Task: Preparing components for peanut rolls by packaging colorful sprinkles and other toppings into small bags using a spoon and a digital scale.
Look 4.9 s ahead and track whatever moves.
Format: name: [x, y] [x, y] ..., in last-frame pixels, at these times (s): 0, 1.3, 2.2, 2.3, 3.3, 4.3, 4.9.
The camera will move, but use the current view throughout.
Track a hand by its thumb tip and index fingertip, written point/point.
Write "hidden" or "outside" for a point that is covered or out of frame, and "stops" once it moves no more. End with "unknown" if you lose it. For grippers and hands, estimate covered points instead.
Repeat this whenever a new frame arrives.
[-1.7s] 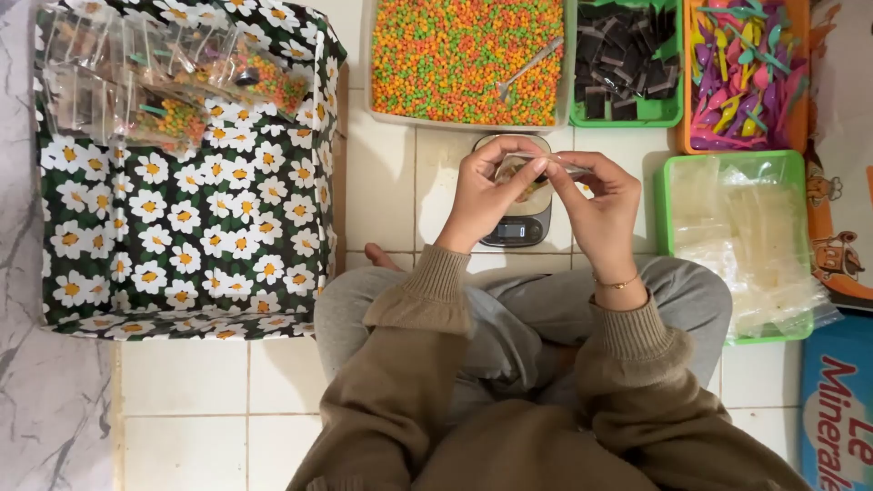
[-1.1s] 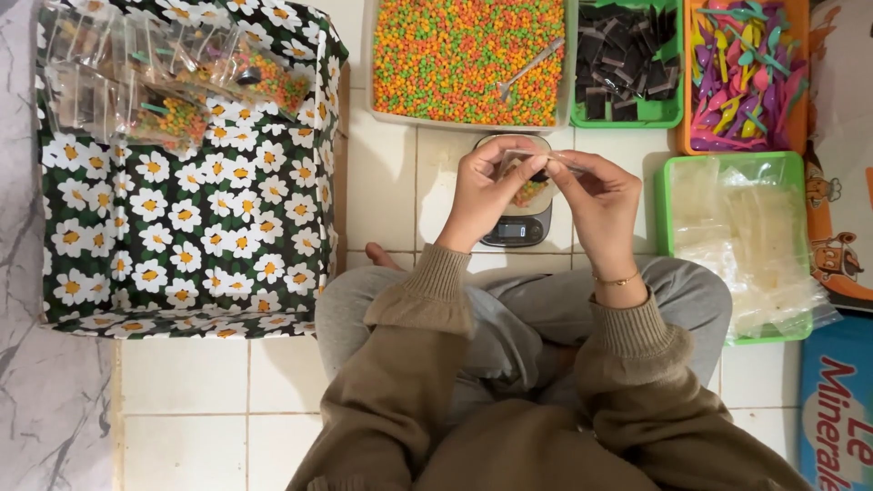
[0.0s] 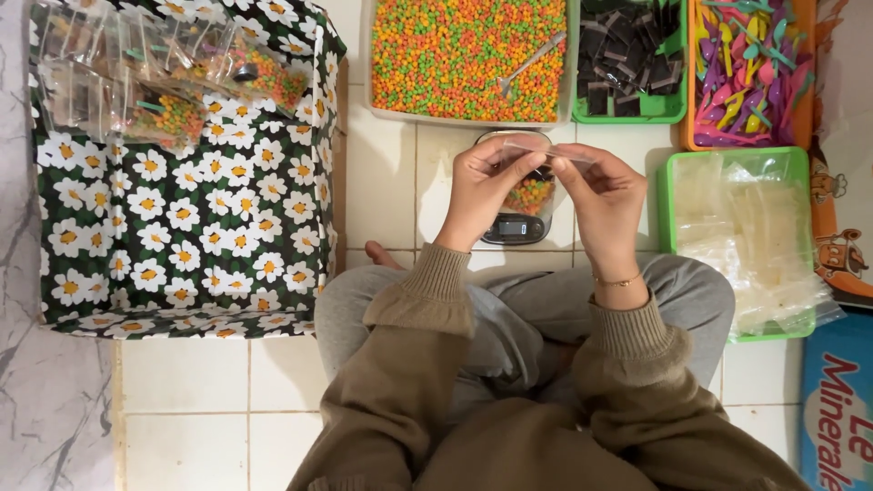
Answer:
left hand: [544, 158]/[541, 142] [538, 155]/[533, 140] [544, 159]/[542, 148] [542, 160]/[541, 150] [537, 160]/[539, 150] [534, 160]/[538, 157] [522, 161]/[527, 156]

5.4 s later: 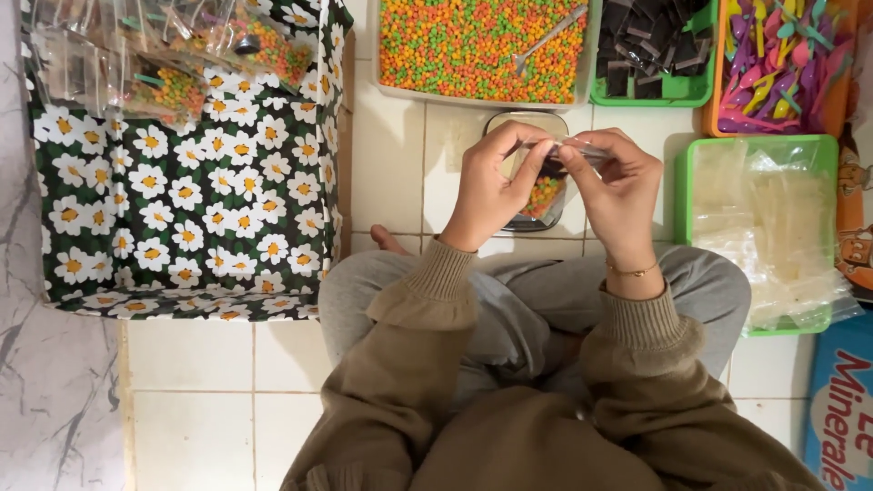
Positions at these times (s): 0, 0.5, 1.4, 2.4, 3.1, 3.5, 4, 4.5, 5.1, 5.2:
clear zip bag of sprinkles: [547, 181] [301, 72] [134, 63] [160, 54] stops
clear zip bag: hidden hidden hidden hidden hidden [756, 270] [741, 304] [681, 272] [666, 272] [664, 272]
left hand: [547, 141]/[553, 142] [266, 81]/[266, 64] [159, 87]/[135, 82] [196, 157]/[172, 137] [527, 253]/[516, 238] [570, 269]/[559, 247] [686, 291]/[690, 266] [667, 298]/[659, 275] [680, 311]/[673, 287] [677, 312]/[670, 288]
right hand: [556, 150]/[566, 144] [604, 192]/[623, 149] [596, 197]/[602, 170] [711, 187]/[718, 170] [689, 243]/[713, 236] [779, 243]/[788, 241] [805, 286]/[790, 264] [680, 320]/[710, 299] [674, 300]/[679, 286] [673, 299]/[677, 287]

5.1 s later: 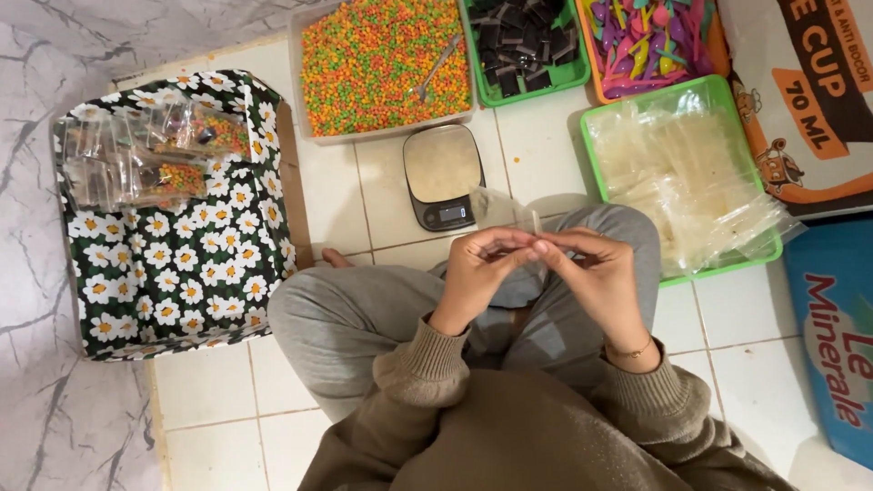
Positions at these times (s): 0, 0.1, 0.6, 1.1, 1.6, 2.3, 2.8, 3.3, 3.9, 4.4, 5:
clear zip bag: [521, 225] [521, 226] [531, 228] [524, 215] [498, 166] [471, 125] [467, 129] [464, 132] [421, 95] [358, 74] [335, 69]
small pink plastic spoon: hidden hidden hidden hidden hidden hidden [470, 120] [465, 122] [429, 97] [358, 91] [335, 83]
left hand: [542, 254]/[534, 236] [542, 256]/[533, 238] [520, 233]/[518, 217] [535, 248]/[542, 170] [510, 189]/[500, 131] [490, 144]/[460, 94] [494, 149]/[456, 93] [486, 142]/[459, 93] [440, 117]/[414, 61] [381, 86]/[344, 50] [355, 80]/[310, 53]
right hand: [539, 247]/[541, 234] [539, 247]/[540, 236] [556, 219]/[551, 210] [540, 213]/[535, 197] [615, 89]/[617, 84] [659, 52]/[666, 50] [479, 119]/[477, 111] [465, 129]/[471, 153] [440, 112]/[438, 98] [469, 59]/[461, 52] [462, 52]/[462, 47]

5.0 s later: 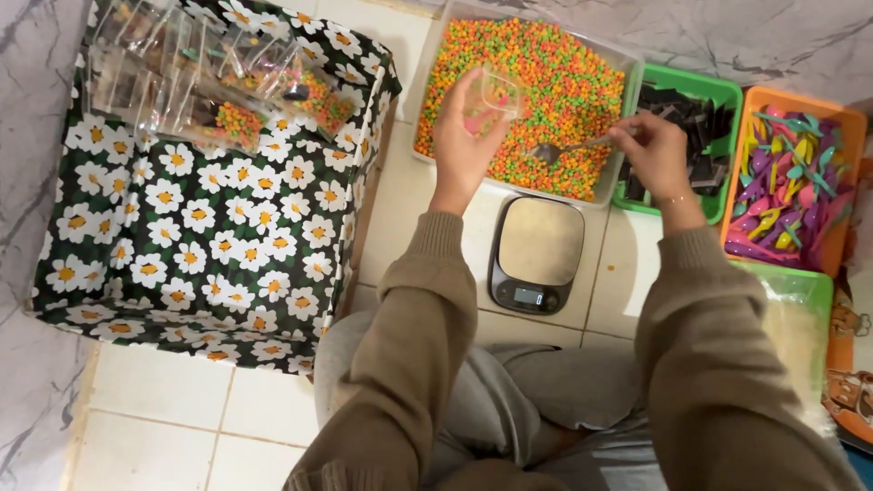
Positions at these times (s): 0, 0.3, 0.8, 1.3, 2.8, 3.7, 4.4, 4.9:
metal spoon: [578, 146] [564, 163] [561, 156] [604, 85] [606, 82] [561, 129] [595, 90] [557, 86]
left hand: [508, 122]/[480, 68] [503, 121]/[474, 66] [506, 129]/[486, 75] [511, 134]/[491, 83] [508, 132]/[488, 84] [509, 119]/[485, 83] [510, 127]/[481, 81] [515, 123]/[480, 77]
right hand: [614, 136]/[617, 132] [594, 150]/[584, 160] [603, 146]/[589, 160] [685, 67]/[655, 81] [690, 65]/[660, 80] [597, 111]/[583, 126] [686, 71]/[658, 85] [598, 96]/[587, 102]

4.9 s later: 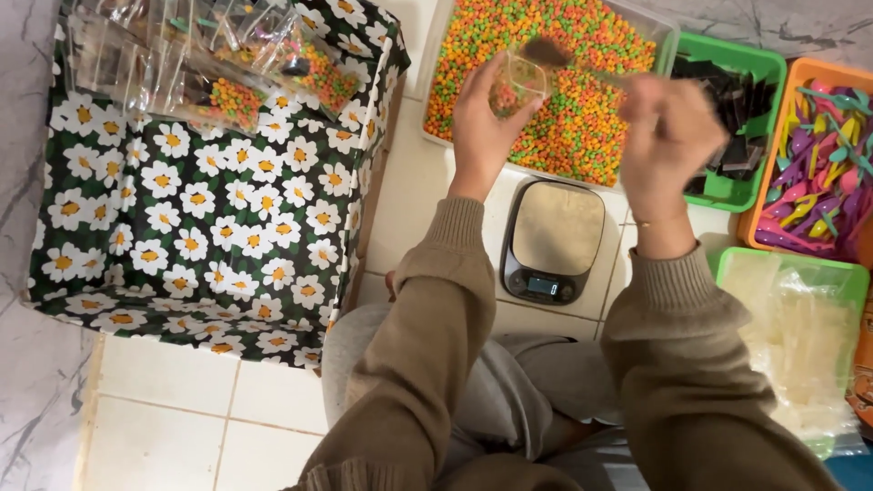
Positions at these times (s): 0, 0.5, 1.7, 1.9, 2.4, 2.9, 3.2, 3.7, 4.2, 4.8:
clear zip bag: [520, 83] [518, 79] [513, 76] [522, 78] [563, 88] [571, 93] [579, 95] [587, 161] [570, 254] [569, 269]
metal spoon: [589, 68] [575, 133] [620, 95] [593, 140] [589, 165] stops
left hand: [536, 105]/[502, 52] [530, 96]/[500, 54] [537, 97]/[490, 43] [544, 95]/[498, 39] [527, 76]/[528, 42] [537, 82]/[542, 68] [544, 85]/[551, 74] [568, 124]/[571, 85] [499, 170]/[486, 130] [467, 215]/[463, 188]
right hand: [634, 82]/[621, 88] [625, 116]/[604, 131] [707, 97]/[681, 109] [646, 134]/[631, 148] [578, 110]/[583, 98] [584, 110]/[590, 99] [592, 98]/[596, 94] [641, 164]/[638, 159] [608, 248]/[603, 244] [751, 403]/[760, 392]

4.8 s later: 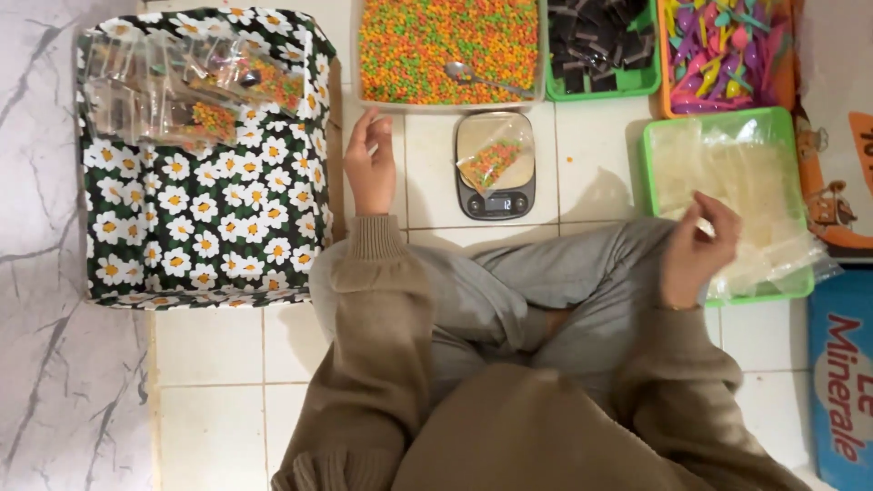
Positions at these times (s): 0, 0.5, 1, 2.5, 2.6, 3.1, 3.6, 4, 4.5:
clear zip bag: [495, 155] [495, 155] [495, 155] [506, 106] [508, 106] [515, 119] [518, 122] [521, 134] [523, 128]
small dark chocolate sachet: hidden hidden hidden [584, 56] [590, 49] [524, 121] [518, 125] [532, 132] [530, 129]
left hand: [389, 132]/[378, 111] [392, 134]/[384, 119] [439, 147]/[419, 122] [540, 132]/[500, 77] [539, 132]/[503, 77] [536, 146]/[514, 91] [549, 146]/[520, 81] [524, 106]/[528, 101] [503, 110]/[507, 107]
right hand: [693, 210]/[695, 196] [712, 234]/[710, 223] [549, 153]/[548, 137] [575, 68]/[584, 60] [585, 57]/[595, 55] [525, 124]/[537, 114] [533, 122]/[530, 110] [567, 101]/[563, 82] [561, 130]/[572, 120]

